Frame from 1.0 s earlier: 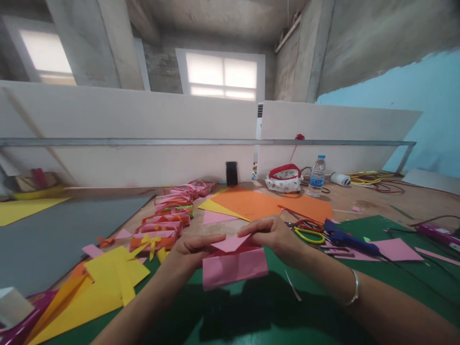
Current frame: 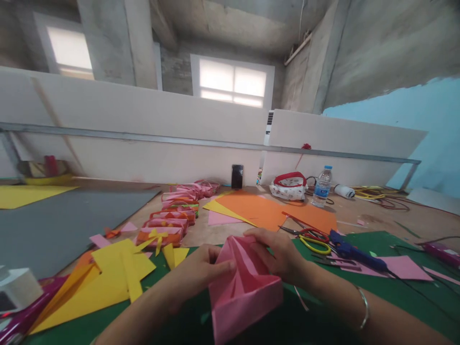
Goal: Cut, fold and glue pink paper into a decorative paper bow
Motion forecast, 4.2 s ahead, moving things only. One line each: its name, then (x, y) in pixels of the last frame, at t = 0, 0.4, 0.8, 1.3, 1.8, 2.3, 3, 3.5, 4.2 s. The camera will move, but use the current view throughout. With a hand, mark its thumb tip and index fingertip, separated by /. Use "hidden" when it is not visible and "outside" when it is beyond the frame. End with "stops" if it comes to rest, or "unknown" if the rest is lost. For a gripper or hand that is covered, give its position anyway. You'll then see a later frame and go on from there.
folded pink paper: (243, 286) (238, 287) (240, 288) (239, 286) (238, 288) (232, 285) (239, 283) (234, 289) (240, 285)
left hand: (243, 268)/(240, 277) (242, 254)/(239, 269) (241, 256)/(235, 274) (236, 258)/(246, 244) (238, 256)/(238, 242) (225, 254)/(234, 252) (233, 258)/(240, 231) (228, 250)/(238, 233) (239, 250)/(242, 261)
right hand: (252, 247)/(244, 239) (248, 250)/(249, 236) (253, 255)/(256, 262) (254, 260)/(246, 250) (254, 251)/(243, 251) (262, 226)/(241, 242) (251, 253)/(248, 251) (251, 262)/(247, 251) (257, 261)/(247, 232)

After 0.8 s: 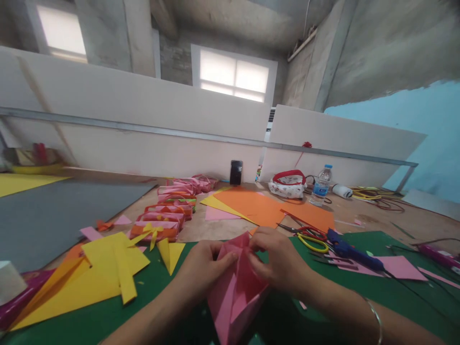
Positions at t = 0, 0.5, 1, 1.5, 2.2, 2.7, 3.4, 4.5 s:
folded pink paper: (237, 286) (237, 283) (236, 285) (230, 283) (236, 280) (232, 287) (238, 283) (250, 254)
left hand: (240, 253)/(232, 271) (234, 255)/(244, 241) (236, 252)/(237, 239) (223, 250)/(233, 248) (232, 255)/(239, 227) (227, 247)/(237, 230) (237, 247)/(240, 258) (238, 241)/(234, 239)
right hand: (251, 252)/(254, 259) (253, 257)/(244, 247) (252, 248)/(241, 248) (263, 223)/(240, 239) (250, 251)/(246, 247) (250, 259)/(246, 248) (256, 258)/(246, 228) (260, 240)/(262, 234)

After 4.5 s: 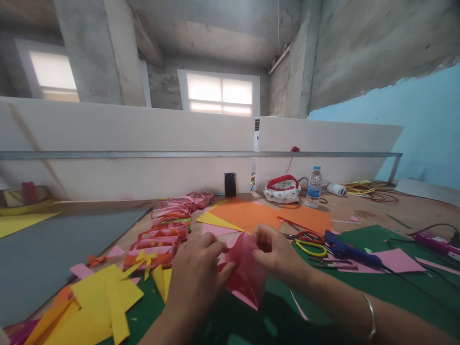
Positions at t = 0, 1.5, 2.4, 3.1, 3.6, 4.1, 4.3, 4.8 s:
folded pink paper: (244, 270) (256, 280) (254, 279) (253, 284) (252, 286) (254, 283) (252, 277) (252, 281)
left hand: (231, 258)/(228, 257) (234, 254)/(228, 243) (242, 256)/(246, 253) (243, 255)/(235, 250) unknown
right hand: (253, 254)/(254, 248) (251, 248)/(242, 245) (255, 246)/(244, 241) (254, 245)/(246, 243) (254, 250)/(247, 242) (252, 250)/(243, 246) (252, 248)/(244, 246) (252, 251)/(246, 254)

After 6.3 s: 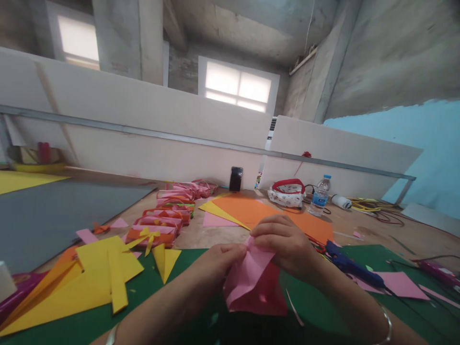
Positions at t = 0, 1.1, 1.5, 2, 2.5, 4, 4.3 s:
folded pink paper: (254, 279) (250, 284) (249, 287) (254, 291) (251, 279) (249, 268) (258, 270)
left hand: (253, 247)/(255, 264) (252, 253)/(248, 243) (252, 244)/(249, 251) (253, 249)/(252, 243) (254, 248)/(254, 238) (253, 254)/(250, 262) (251, 255)/(249, 263)
right hand: (260, 248)/(254, 249) (252, 256)/(251, 261) (251, 260)/(251, 266) (265, 253)/(259, 257) (268, 246)/(257, 226) (255, 253)/(254, 256) (259, 252)/(259, 254)

